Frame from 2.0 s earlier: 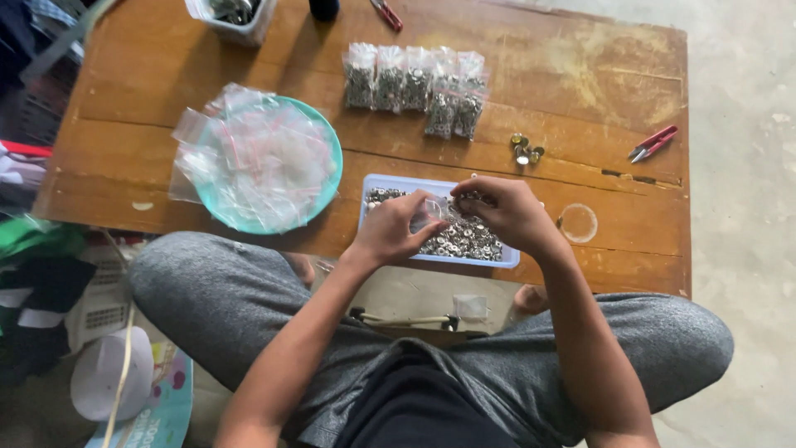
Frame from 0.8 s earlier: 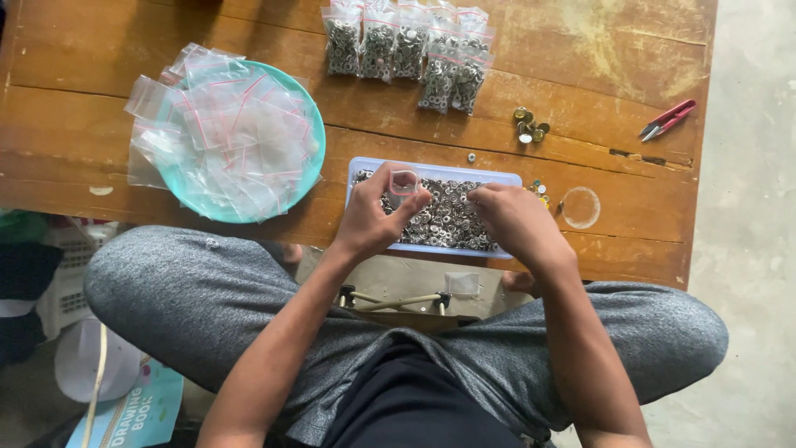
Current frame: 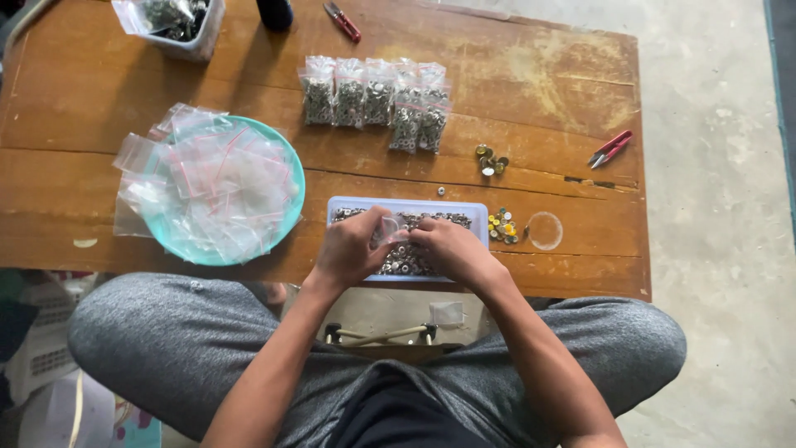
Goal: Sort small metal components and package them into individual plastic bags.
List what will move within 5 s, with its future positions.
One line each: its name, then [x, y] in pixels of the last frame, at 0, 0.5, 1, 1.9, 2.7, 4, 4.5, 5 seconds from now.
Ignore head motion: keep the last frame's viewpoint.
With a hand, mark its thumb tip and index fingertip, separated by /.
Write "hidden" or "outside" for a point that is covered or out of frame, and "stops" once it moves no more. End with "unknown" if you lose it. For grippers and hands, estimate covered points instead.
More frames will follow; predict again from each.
small clear zip bag: [389, 231] [392, 237] [392, 238] [390, 235] [386, 229] [332, 220] [332, 217] [355, 223]
left hand: [403, 237]/[387, 224] [405, 248]/[395, 225] [407, 252]/[398, 227] [409, 248]/[395, 223] [411, 230]/[403, 217] [359, 202]/[350, 209] [359, 202]/[348, 207] [385, 214]/[372, 215]
right hand: [421, 252]/[414, 242] [423, 236]/[421, 235] [425, 233]/[419, 232] [419, 223]/[420, 222] [418, 205]/[402, 195] [367, 254]/[367, 253] [355, 254]/[343, 251] [441, 236]/[433, 224]

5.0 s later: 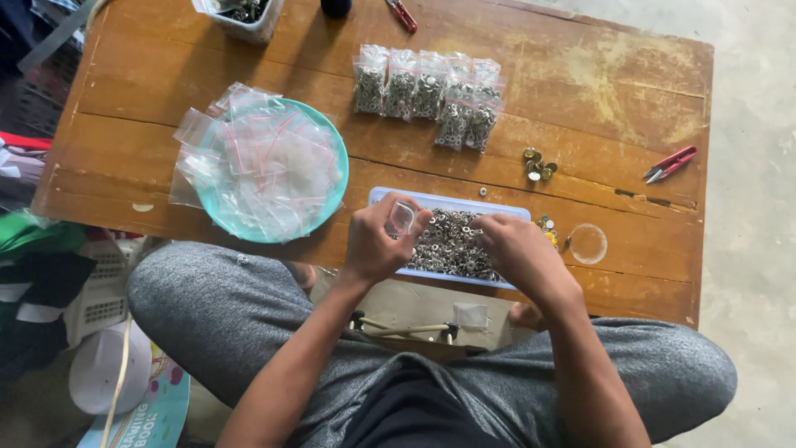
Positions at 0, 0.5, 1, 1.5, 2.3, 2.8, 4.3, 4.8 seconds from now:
small clear zip bag: [399, 220] [426, 222] [436, 228] [439, 236] [440, 235] [425, 231] [438, 246] [428, 243]
left hand: [431, 215]/[417, 214] [449, 240]/[426, 215] [459, 241]/[441, 223] [456, 248]/[444, 227] [456, 246]/[445, 224] [450, 247]/[433, 216] [458, 262]/[441, 246] [452, 249]/[434, 239]
right hand: [483, 241]/[476, 228] [466, 251]/[453, 231] [481, 238]/[463, 229] [478, 238]/[467, 226] [475, 228]/[466, 209] [460, 266]/[457, 252] [466, 241]/[453, 231] [450, 277]/[451, 253]

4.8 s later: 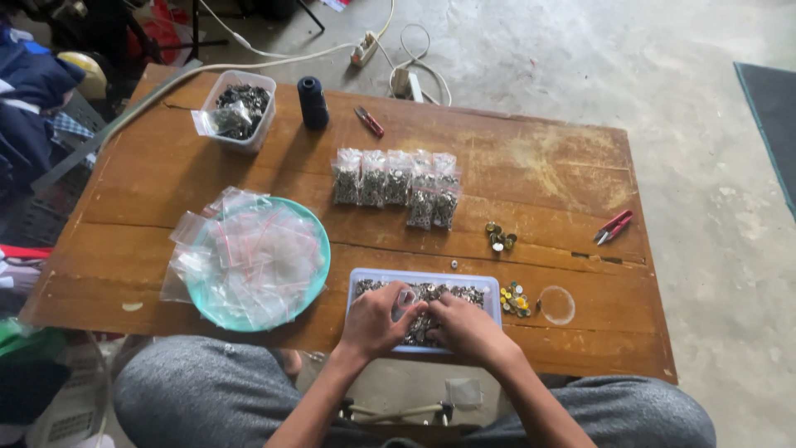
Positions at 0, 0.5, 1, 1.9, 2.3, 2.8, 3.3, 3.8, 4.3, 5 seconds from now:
right hand: [429, 335]/[428, 312] [439, 304]/[446, 311] [448, 311]/[446, 319] [427, 308]/[417, 299] [429, 306]/[415, 298] [436, 301]/[438, 300] [446, 294]/[440, 292] [438, 312]/[451, 304] [434, 320]/[434, 321] [434, 310]/[447, 320]

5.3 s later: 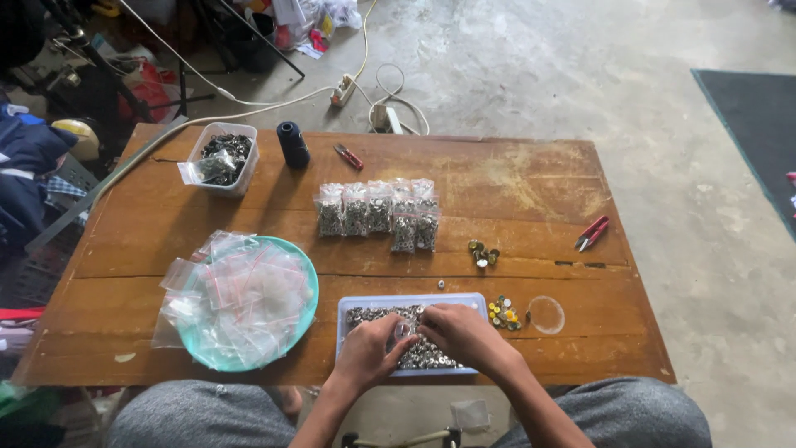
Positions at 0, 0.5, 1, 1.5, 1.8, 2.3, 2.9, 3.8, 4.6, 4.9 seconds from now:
right hand: [420, 330]/[435, 332] [416, 350]/[429, 348] [423, 342]/[422, 338] [405, 332]/[404, 329] [409, 332]/[403, 321] [431, 321]/[420, 299] [424, 333]/[422, 338] [421, 326]/[410, 322] [418, 355]/[414, 344] [423, 346]/[426, 346]

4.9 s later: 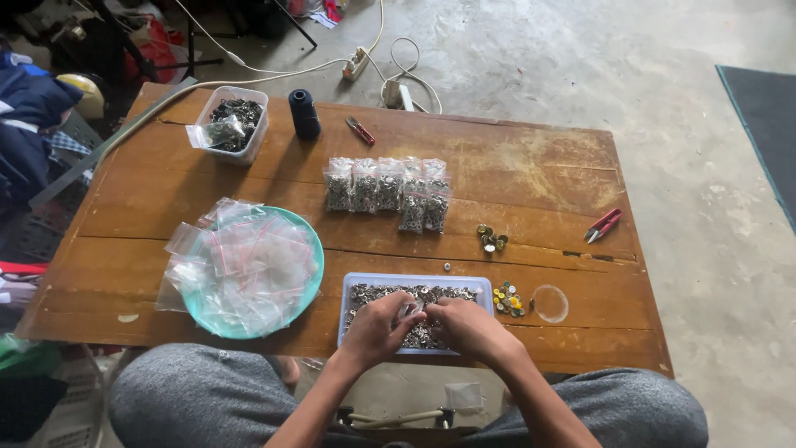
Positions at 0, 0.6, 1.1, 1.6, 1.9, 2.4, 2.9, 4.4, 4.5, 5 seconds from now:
left hand: [424, 319]/[413, 312] [426, 320]/[415, 306] [426, 321]/[409, 314] [431, 321]/[416, 310] [434, 329]/[412, 319] [423, 318]/[420, 296] [427, 330]/[415, 320] [436, 327]/[437, 309] [430, 328]/[431, 313] [423, 319]/[424, 272]
right hand: [431, 328]/[434, 328] [423, 318]/[426, 309] [416, 313]/[416, 306] [423, 311]/[425, 305] [419, 318]/[419, 312] [417, 316]/[420, 314] [422, 317]/[417, 311] [428, 311]/[411, 307] [430, 306]/[414, 301] [431, 301]/[419, 300]

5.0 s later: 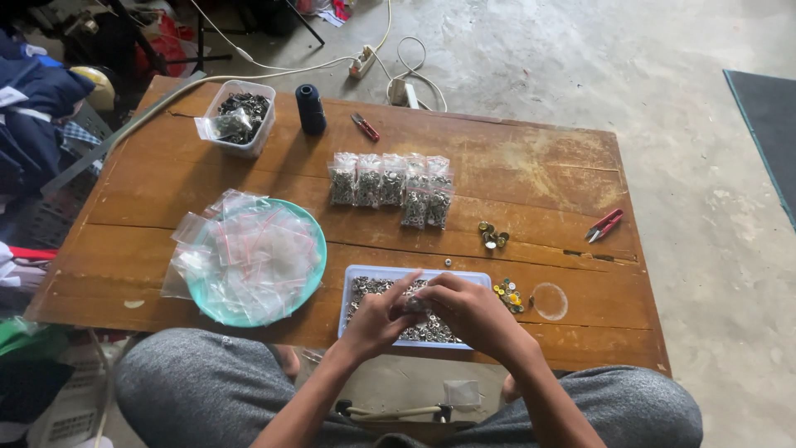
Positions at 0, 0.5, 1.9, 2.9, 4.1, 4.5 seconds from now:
small clear zip bag: [412, 305] [408, 307] [398, 311] [384, 292] [410, 300] [415, 304]
left hand: [422, 320]/[423, 273] [426, 321]/[427, 307] [421, 316]/[426, 306] [402, 291]/[404, 293] [428, 304]/[415, 301] [432, 315]/[416, 304]
right hand: [430, 303]/[418, 301] [429, 305]/[416, 305] [419, 314]/[404, 306] [409, 328]/[405, 324] [438, 303]/[424, 294] [433, 290]/[420, 284]

